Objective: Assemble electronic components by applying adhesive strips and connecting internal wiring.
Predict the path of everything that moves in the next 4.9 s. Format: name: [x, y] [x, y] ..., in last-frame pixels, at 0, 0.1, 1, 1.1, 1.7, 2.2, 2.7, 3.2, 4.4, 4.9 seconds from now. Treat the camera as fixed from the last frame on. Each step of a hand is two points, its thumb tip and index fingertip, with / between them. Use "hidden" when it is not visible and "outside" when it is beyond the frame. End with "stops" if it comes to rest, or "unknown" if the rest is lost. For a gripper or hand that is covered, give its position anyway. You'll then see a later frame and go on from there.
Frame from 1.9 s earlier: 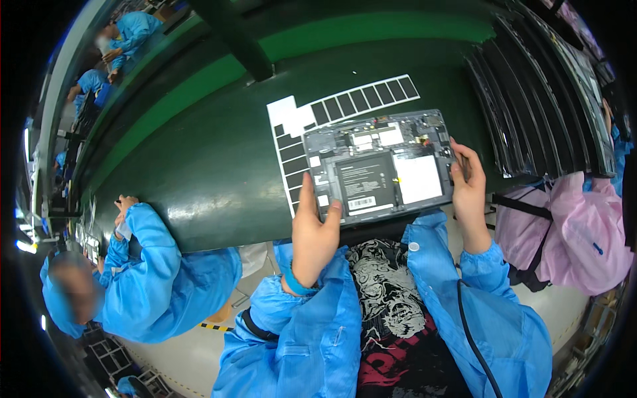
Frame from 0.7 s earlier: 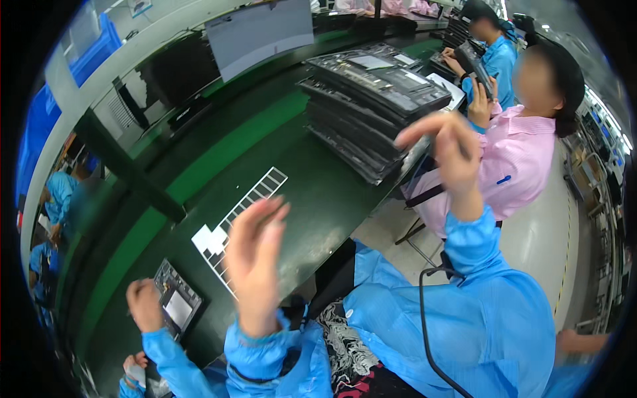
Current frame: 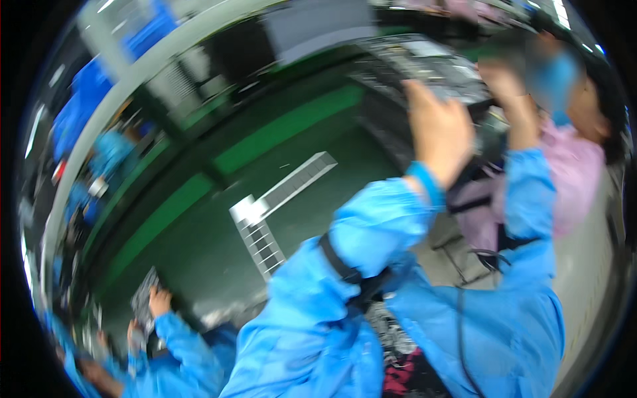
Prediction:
open tablet chassis: [430, 70] [471, 88] [329, 210] [336, 207] [312, 223] stops
black tweezers: hidden hidden hidden hidden hidden [260, 203] [260, 207] [283, 174] [325, 187] [325, 187]
small black adhesive strip: hidden hidden hidden hidden hidden [251, 229] [250, 229] [255, 199] [300, 212] [294, 210]
left hand: [446, 94]/[407, 78] [452, 78]/[402, 57] [284, 215]/[286, 207] [294, 215]/[288, 209] [286, 274]/[274, 257] [277, 250]/[261, 232] [278, 251]/[260, 232] [274, 251]/[257, 233] [314, 241]/[299, 223] [328, 235]/[304, 212]
right hand: [476, 74]/[472, 67] [488, 64]/[482, 58] [392, 177]/[389, 170] [398, 178]/[396, 171] [392, 169]/[382, 163] [253, 206]/[258, 209] [253, 210]/[255, 211] [274, 177]/[272, 179] [317, 188]/[317, 191] [318, 187]/[318, 191]

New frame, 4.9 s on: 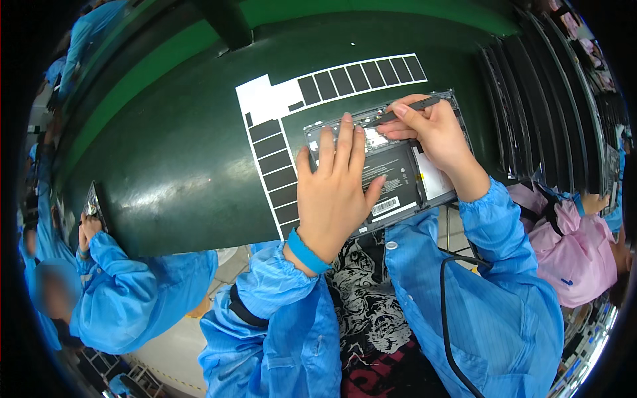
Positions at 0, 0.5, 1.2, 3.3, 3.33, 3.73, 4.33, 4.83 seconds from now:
black tweezers: [406, 109] [362, 62] [279, 83] [449, 102] [449, 105] [441, 112] stops
small black adhesive strip: [358, 130] [343, 123] stops
small black adhesive strip: [248, 119] [248, 119] [248, 119] [412, 104] [410, 104] [402, 117] stops
left hand: [378, 177]/[360, 131] [296, 170]/[281, 137] unknown
right hand: [398, 105]/[390, 107] [336, 59]/[332, 71] [266, 83]/[269, 84] [450, 93]/[448, 87] [448, 96]/[447, 89] [439, 102]/[434, 97] [440, 104]/[435, 102] [443, 103]/[435, 105]

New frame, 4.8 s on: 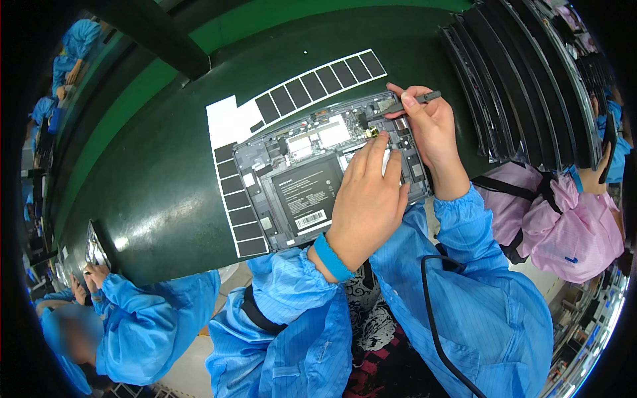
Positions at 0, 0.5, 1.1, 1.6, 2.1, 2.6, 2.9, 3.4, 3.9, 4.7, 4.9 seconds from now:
black tweezers: [408, 103] [407, 102] [411, 102] [414, 75] [292, 89] [289, 93] [296, 85] [386, 92] [374, 100] [368, 107] [367, 107]
small black adhesive strip: [257, 126] [257, 126] [257, 126] [257, 126] [257, 126] [255, 127] [243, 119] [334, 109] [327, 115] stops
left hand: [405, 184]/[397, 150] [404, 185]/[398, 150] [395, 166]/[374, 120] [380, 169]/[360, 119] [252, 147]/[249, 123] [254, 146]/[248, 123] [254, 146]/[246, 123] [243, 131]/[240, 124] [318, 116]/[313, 130] [317, 120]/[306, 131] [317, 119]/[304, 131]
right hand: [406, 94]/[398, 96] [402, 94]/[399, 92] [402, 94]/[400, 93] [417, 65]/[399, 64] [279, 92]/[282, 95] [280, 92]/[279, 92] [285, 80]/[280, 75] [385, 82]/[375, 85] [372, 90]/[363, 94] [361, 105]/[355, 104] [360, 106]/[354, 104]

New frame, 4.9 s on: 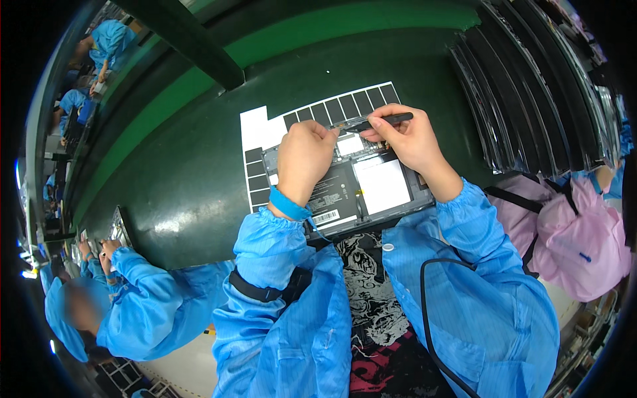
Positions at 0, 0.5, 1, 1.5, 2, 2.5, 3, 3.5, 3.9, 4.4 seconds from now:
left hand: [335, 132]/[324, 142] [336, 133]/[326, 143] [333, 128]/[324, 140] [326, 124]/[323, 137] [335, 128]/[329, 138] [339, 129]/[325, 139] [340, 132]/[326, 139] [340, 132]/[321, 144] [338, 134]/[309, 134] [344, 135]/[313, 134]
right hand: [372, 121]/[368, 119] [374, 122]/[368, 120] [375, 115]/[372, 115] [383, 109]/[376, 110] [375, 115]/[371, 115] [373, 120]/[368, 118] [373, 122]/[368, 120] [373, 122]/[368, 121] [371, 118]/[368, 118] [382, 104]/[376, 107]

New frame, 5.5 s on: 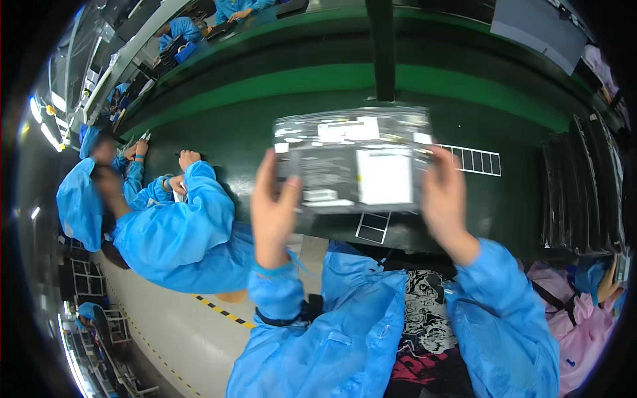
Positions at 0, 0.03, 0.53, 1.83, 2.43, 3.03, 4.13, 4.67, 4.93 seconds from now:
open tablet chassis: [353, 160] [336, 154] [188, 159] stops
open tablet chassis: hidden hidden [624, 184] [609, 182] [446, 212] [454, 208] stops
white sheet of black adhesive strips: [374, 221] [374, 221] [374, 221] [374, 221] [374, 221] [374, 221] [373, 187] stops
left hand: [312, 184]/[290, 155] [287, 176]/[267, 152] [264, 125]/[264, 112] [595, 162]/[594, 147] [405, 181]/[398, 165] [413, 244]/[410, 204] [385, 199]/[383, 171] [385, 203]/[386, 176] [386, 204]/[388, 178]
right hand: [443, 180]/[445, 161] [413, 170]/[413, 150] [397, 157]/[396, 154] unknown

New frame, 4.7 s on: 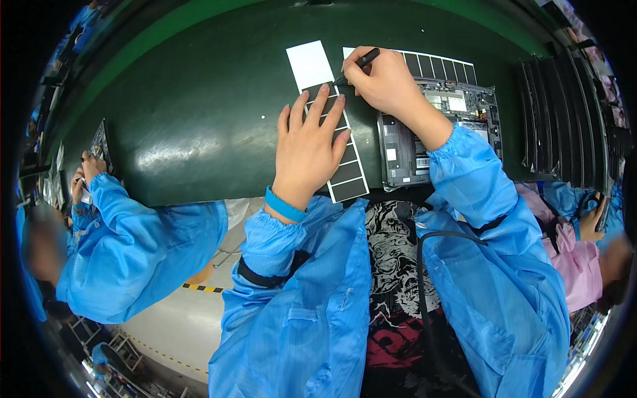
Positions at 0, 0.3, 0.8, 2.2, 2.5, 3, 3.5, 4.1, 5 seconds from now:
black tweezers: [358, 65] [359, 68] [405, 62] [454, 92] [453, 93] [476, 90] [351, 54] [350, 59] [511, 116]
small black adhesive strip: hidden [331, 88] [355, 73] [417, 97] [424, 93] hidden hidden hidden [433, 96]
left hand: [344, 132]/[339, 97] [344, 133]/[342, 100] [346, 133]/[343, 100] [413, 134]/[409, 99] [426, 138]/[417, 95] [412, 134]/[399, 91] [336, 119]/[327, 83] [340, 119]/[332, 82] [415, 146]/[415, 108]
right hand: [348, 64]/[351, 69] [349, 68]/[345, 65] [397, 57]/[386, 51] [450, 85]/[442, 84] [449, 86]/[440, 86] [484, 82]/[465, 82] [340, 53]/[344, 57] [341, 60]/[341, 59] [512, 108]/[502, 105]

